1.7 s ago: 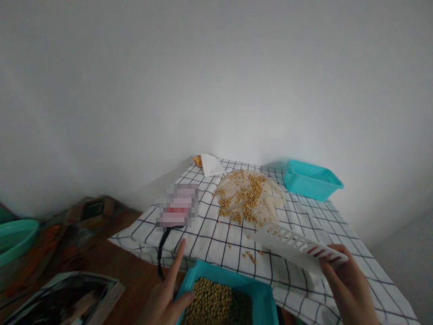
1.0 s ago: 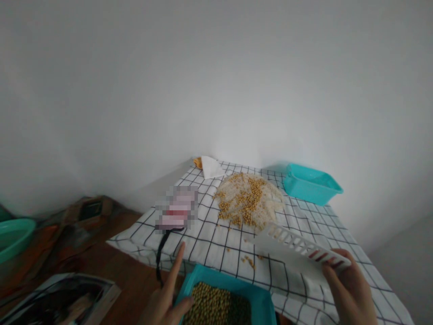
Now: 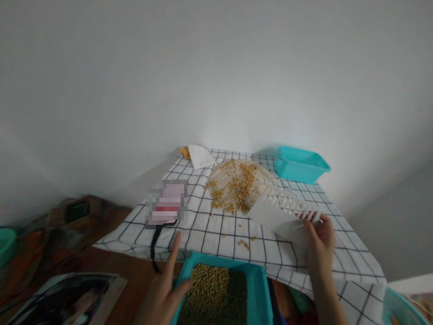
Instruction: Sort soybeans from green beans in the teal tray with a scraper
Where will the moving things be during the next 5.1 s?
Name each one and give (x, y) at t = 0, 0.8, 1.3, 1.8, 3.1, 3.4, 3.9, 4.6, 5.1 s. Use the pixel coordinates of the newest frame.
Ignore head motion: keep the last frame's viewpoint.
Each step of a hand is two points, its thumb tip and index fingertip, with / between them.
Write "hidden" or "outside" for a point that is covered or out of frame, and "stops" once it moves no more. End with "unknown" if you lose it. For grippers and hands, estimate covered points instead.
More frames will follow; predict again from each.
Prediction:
white slotted plastic scraper: (283, 213) (282, 215) (284, 216) (283, 214) (272, 217) (270, 219) (274, 219) (266, 224) (275, 220)
teal tray with beans: (222, 298) (227, 302) hidden hidden (236, 295) (236, 299) (237, 297) (237, 301) (235, 301)
right hand: (306, 218)/(311, 216) (304, 217)/(310, 213) (305, 218)/(311, 214) (305, 218)/(312, 213) (290, 220)/(294, 216) (289, 220)/(292, 216) (293, 221)/(295, 217) (284, 225)/(287, 219) (290, 222)/(295, 218)

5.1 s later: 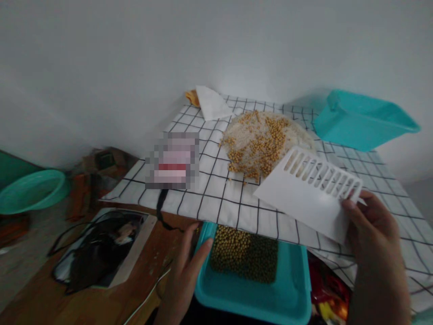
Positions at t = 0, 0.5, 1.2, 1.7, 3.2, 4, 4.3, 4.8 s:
white slotted plastic scraper: (312, 193) (318, 185) (313, 190) (310, 187) (296, 207) (302, 192) (303, 188) (304, 195)
right hand: (341, 200)/(345, 195) (349, 195)/(356, 194) (344, 196)/(350, 194) (341, 196)/(345, 194) (336, 213)/(346, 208) (334, 202)/(341, 198) (332, 200)/(340, 198) (333, 204)/(341, 201)

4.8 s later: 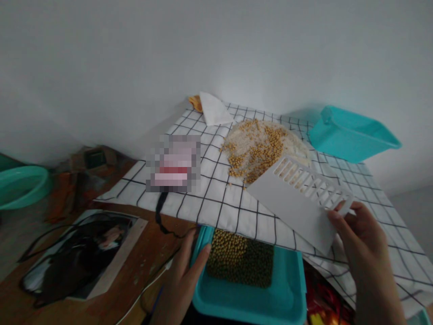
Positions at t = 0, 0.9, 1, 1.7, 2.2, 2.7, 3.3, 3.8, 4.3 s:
white slotted plastic scraper: (300, 201) (286, 192) (281, 188) (282, 197) (300, 197) (299, 191) (288, 193) (293, 183) (284, 195)
right hand: (327, 211)/(334, 208) (315, 197)/(320, 194) (310, 196)/(317, 194) (307, 205)/(312, 201) (323, 208)/(329, 208) (321, 204)/(329, 205) (314, 207)/(322, 206) (318, 199)/(327, 199) (311, 208)/(318, 206)

